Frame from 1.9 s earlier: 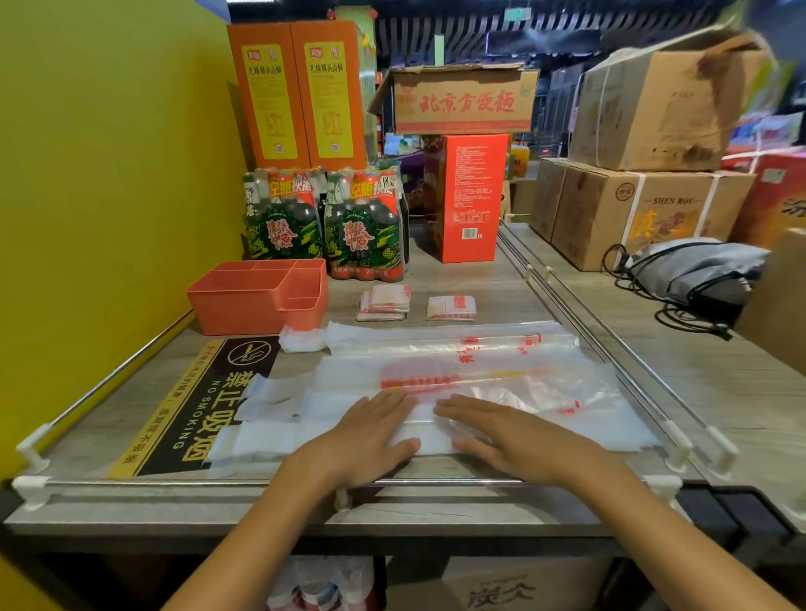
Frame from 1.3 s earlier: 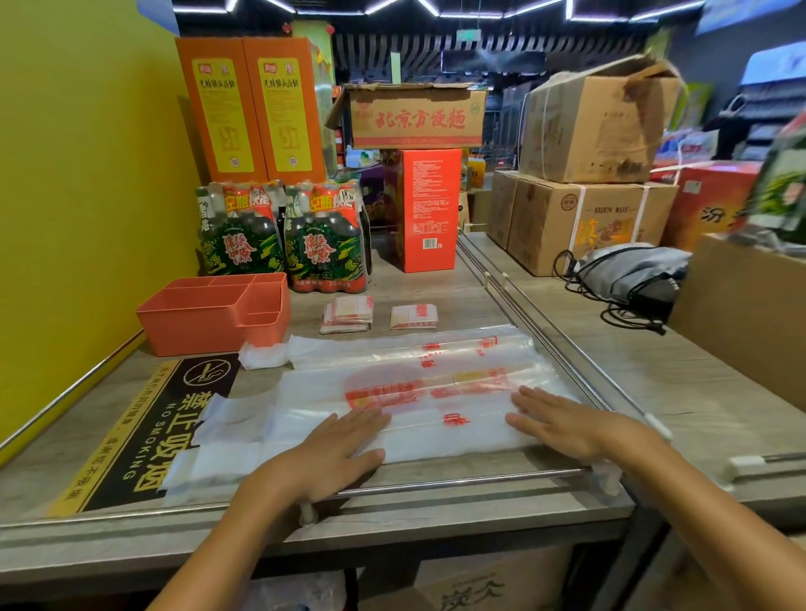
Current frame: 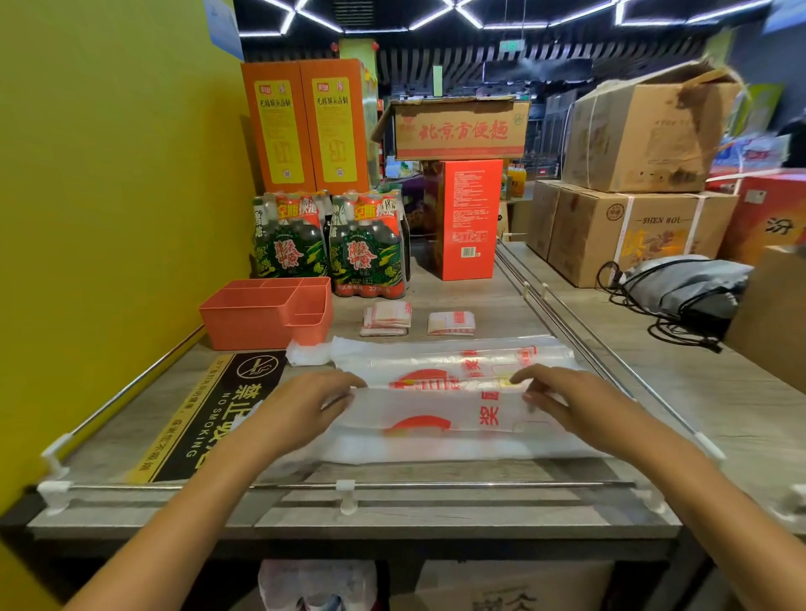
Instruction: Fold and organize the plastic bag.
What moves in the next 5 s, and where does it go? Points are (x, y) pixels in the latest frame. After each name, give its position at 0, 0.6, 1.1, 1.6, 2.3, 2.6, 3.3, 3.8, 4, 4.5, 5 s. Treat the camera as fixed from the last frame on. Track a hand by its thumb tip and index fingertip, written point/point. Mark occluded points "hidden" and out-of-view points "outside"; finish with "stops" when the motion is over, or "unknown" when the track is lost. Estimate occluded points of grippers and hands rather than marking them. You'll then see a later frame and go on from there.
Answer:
white plastic bag with red print: (438, 411) (440, 408) (455, 407) (454, 415) (449, 414) (444, 411) (445, 397) (436, 391) (430, 395) (425, 413) (437, 417)
left hand: (350, 397)/(365, 386) (377, 391)/(382, 380) (416, 442)/(422, 393) (413, 435)/(409, 398) (409, 434)/(409, 400) (402, 420)/(410, 401) (431, 399)/(446, 382) (374, 393)/(383, 392) (316, 399)/(327, 400) (261, 394)/(285, 386) (359, 396)/(373, 393)
right hand: (530, 399)/(512, 383) (511, 389)/(496, 374) (399, 440)/(403, 392) (510, 429)/(525, 397) (520, 422)/(556, 395) (512, 405)/(541, 374) (454, 400)/(431, 381) (517, 396)/(484, 382) (526, 400)/(497, 388) (470, 444)/(454, 402) (457, 443)/(443, 414)

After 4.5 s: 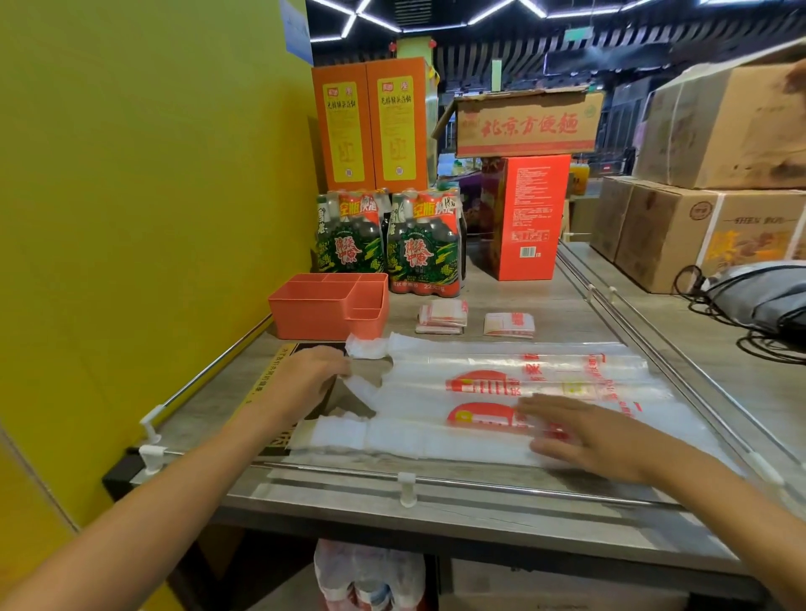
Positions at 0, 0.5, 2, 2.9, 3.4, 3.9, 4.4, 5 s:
white plastic bag with red print: (485, 413) (498, 419) (520, 413) (523, 411) (528, 413) (531, 416) stops
left hand: (325, 382)/(347, 376) (417, 391)/(431, 390) (394, 390)/(396, 358) (418, 387)/(422, 378) (379, 370)/(396, 371) (438, 417)/(447, 391) (438, 422)/(456, 398) (429, 413)/(427, 379)
right hand: (534, 449)/(515, 405) (520, 447)/(503, 416) (443, 438)/(431, 401) (445, 433)/(435, 392) (451, 428)/(440, 391) (464, 423)/(459, 393) (461, 431)/(448, 396) (468, 452)/(455, 410)

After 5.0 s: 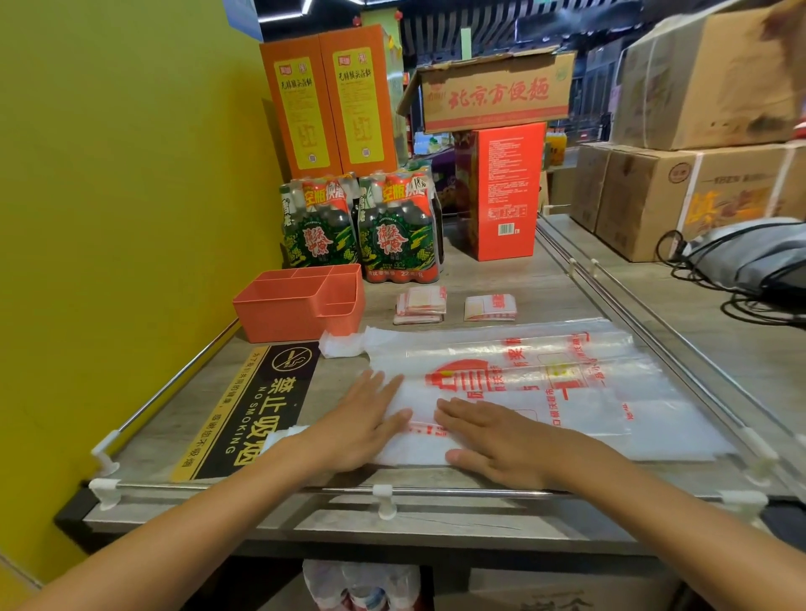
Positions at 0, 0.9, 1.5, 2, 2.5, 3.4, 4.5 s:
white plastic bag with red print: (516, 408) (488, 397) (465, 406) (453, 410) (441, 395) (475, 404) (453, 385)
left hand: (408, 413)/(404, 375) (382, 366)/(390, 363) (441, 420)/(445, 383) (447, 435)/(439, 389) (420, 386)/(400, 350) (460, 429)/(457, 384) (430, 400)/(447, 384)
right hand: (450, 452)/(435, 407) (462, 432)/(447, 391) (467, 426)/(462, 388) (456, 446)/(443, 401) (458, 444)/(447, 395) (478, 421)/(485, 364) (480, 386)/(457, 370)

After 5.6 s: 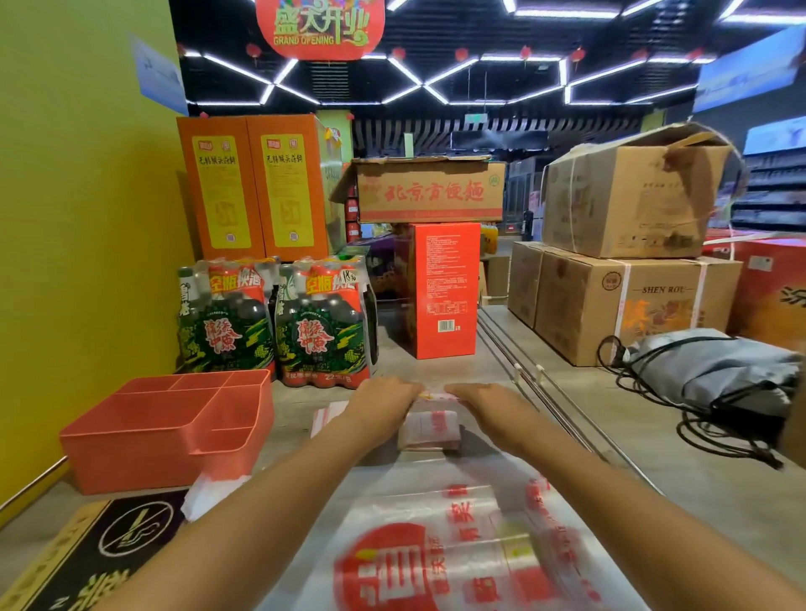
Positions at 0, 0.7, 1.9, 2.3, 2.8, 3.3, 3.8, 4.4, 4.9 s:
white plastic bag with red print: (432, 402) (430, 422) (428, 423) (427, 423) (438, 416) (428, 432) stops
white plastic bag with red print: (435, 554) (435, 554) (435, 554) (435, 554) (435, 554) (435, 554) (435, 554) (422, 570) (420, 580)
left hand: (410, 400)/(418, 397) (415, 440)/(413, 428) (431, 448)/(418, 414) (433, 450)/(421, 416) (432, 435)/(425, 386) outside/(388, 562) outside outside outside
right hand: (454, 416)/(440, 394) (445, 436)/(434, 414) (433, 439)/(439, 412) (429, 440)/(438, 414) (441, 411)/(440, 384) (473, 609)/(438, 547) outside outside outside

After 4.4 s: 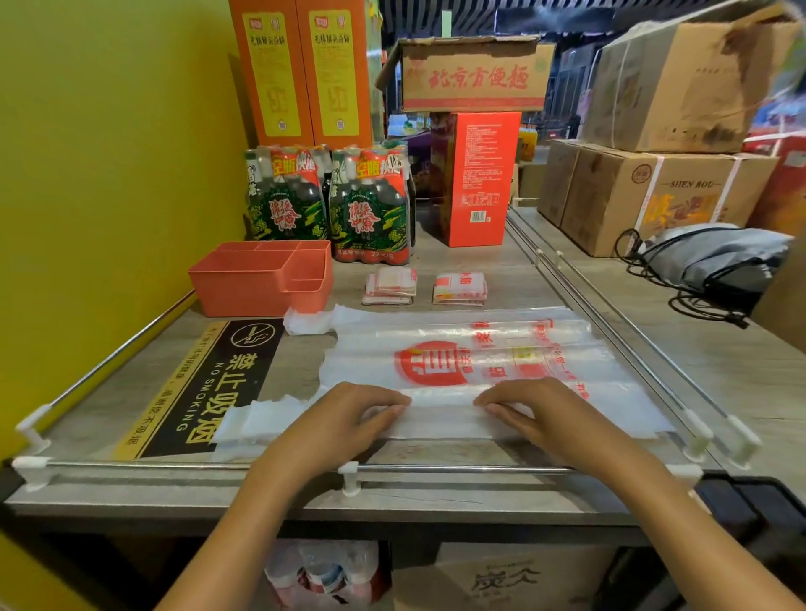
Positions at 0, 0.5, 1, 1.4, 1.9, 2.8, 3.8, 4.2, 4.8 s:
white plastic bag with red print: (451, 374) (450, 376) (449, 376) (447, 377) (448, 372) (453, 316) (443, 393) (441, 390) (446, 387)
left hand: (399, 409)/(411, 398) (403, 404)/(413, 392) (390, 401)/(406, 383) (385, 397)/(417, 367) (330, 343)/(380, 318) (320, 227)/(365, 194) (325, 337)/(366, 322) (362, 363)/(392, 338) (416, 381)/(427, 358)
right hand: (492, 412)/(476, 403) (493, 407)/(478, 395) (492, 408)/(482, 382) (512, 405)/(491, 375) (576, 354)/(546, 336) (595, 235)/(572, 200) (546, 346)/(514, 327) (514, 367)/(498, 348) (454, 369)/(447, 336)

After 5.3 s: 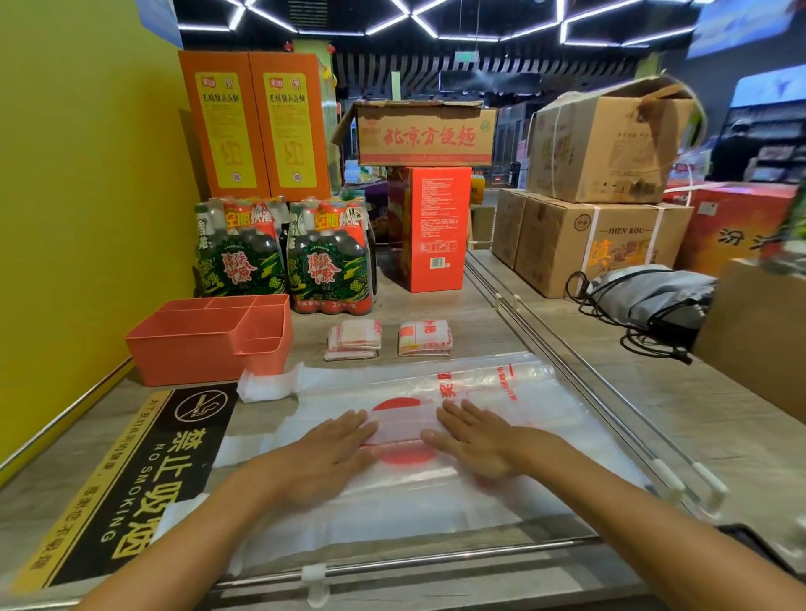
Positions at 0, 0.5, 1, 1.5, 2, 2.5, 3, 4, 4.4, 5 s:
white plastic bag with red print: (409, 441) (424, 445) (423, 454) (413, 439) (403, 441) (402, 448) (406, 432) (423, 440) (419, 434) (418, 428)
left hand: (375, 450)/(380, 419) (376, 453)/(383, 420) (384, 538)/(401, 475) (308, 461)/(338, 441) (289, 480)/(328, 449) (363, 495)/(388, 451) (336, 465)/(375, 446) (301, 472)/(338, 454) (285, 468)/(319, 451) (278, 424)/(293, 408)
right hand: (423, 442)/(432, 411) (494, 426)/(491, 398) (466, 504)/(442, 476) (501, 444)/(483, 430) (474, 448)/(457, 419) (416, 487)/(386, 456) (401, 479)/(379, 447) (594, 442)/(544, 419) (576, 441)/(543, 422) (571, 416)/(556, 398)

